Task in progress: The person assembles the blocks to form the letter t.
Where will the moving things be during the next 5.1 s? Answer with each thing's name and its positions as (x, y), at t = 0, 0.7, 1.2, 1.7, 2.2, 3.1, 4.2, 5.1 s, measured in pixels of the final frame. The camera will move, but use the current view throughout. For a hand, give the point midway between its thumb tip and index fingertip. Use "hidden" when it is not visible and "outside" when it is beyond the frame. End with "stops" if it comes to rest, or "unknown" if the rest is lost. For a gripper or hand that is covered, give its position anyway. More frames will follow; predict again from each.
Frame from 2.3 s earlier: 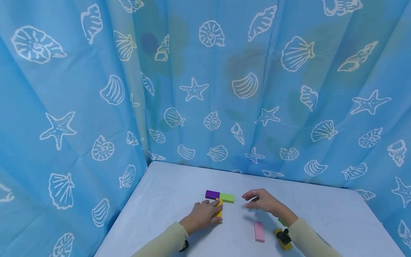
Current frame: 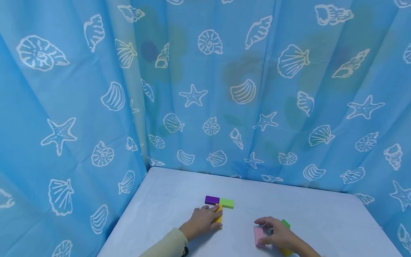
pink rectangular block: (259, 237) (255, 231) (251, 225) (251, 224) (250, 220) (248, 213) (244, 204) (240, 195)
right hand: (257, 227) (252, 225) (248, 219) (249, 218) (248, 215) (248, 207) (244, 199) (243, 191)

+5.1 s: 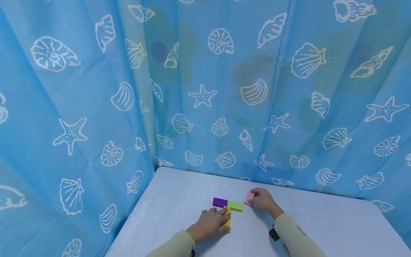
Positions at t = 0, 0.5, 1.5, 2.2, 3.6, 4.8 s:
pink rectangular block: (249, 198) (246, 195) (235, 192) (229, 193) stops
right hand: (252, 194) (248, 191) (238, 188) (231, 189) (230, 190) (241, 189)

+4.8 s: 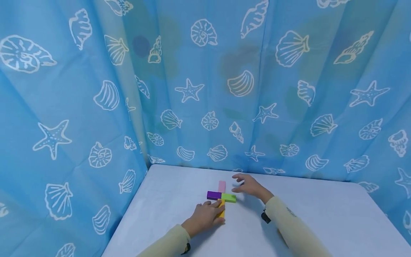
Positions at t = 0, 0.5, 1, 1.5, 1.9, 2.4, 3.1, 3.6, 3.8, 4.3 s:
right hand: (234, 181) (244, 184) (259, 190) (270, 196) (276, 198) (280, 200) (286, 205) (287, 209) (286, 210) (285, 213)

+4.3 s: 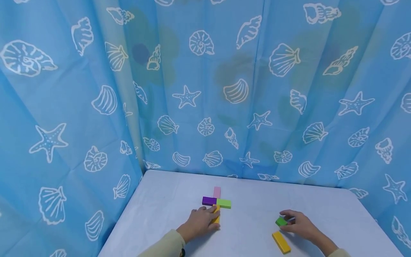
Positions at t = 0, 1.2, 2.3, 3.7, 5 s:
small dark green block: (281, 222) (268, 219) (251, 224) (229, 232) (217, 236)
right hand: (279, 217) (268, 214) (251, 219) (231, 226) (220, 231)

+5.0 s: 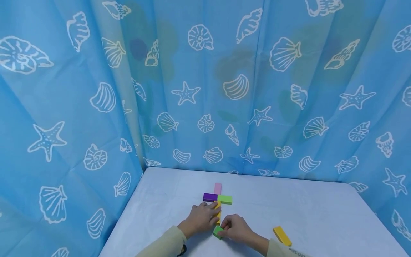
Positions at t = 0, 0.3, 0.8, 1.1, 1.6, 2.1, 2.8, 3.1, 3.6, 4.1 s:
right hand: (222, 227) (222, 225) (222, 225) (222, 223) (232, 218) (245, 210) (265, 205) (269, 205) (275, 207) (276, 214)

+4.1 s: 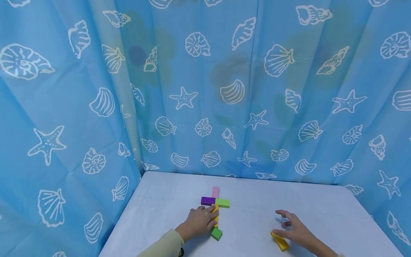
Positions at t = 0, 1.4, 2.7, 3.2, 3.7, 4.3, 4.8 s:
yellow rectangular block: (280, 241) (277, 240) (262, 235) (257, 235) (250, 236) (241, 235) (234, 234)
right hand: (273, 217) (275, 230) (263, 230) (259, 229) (253, 230) (245, 229) (239, 229)

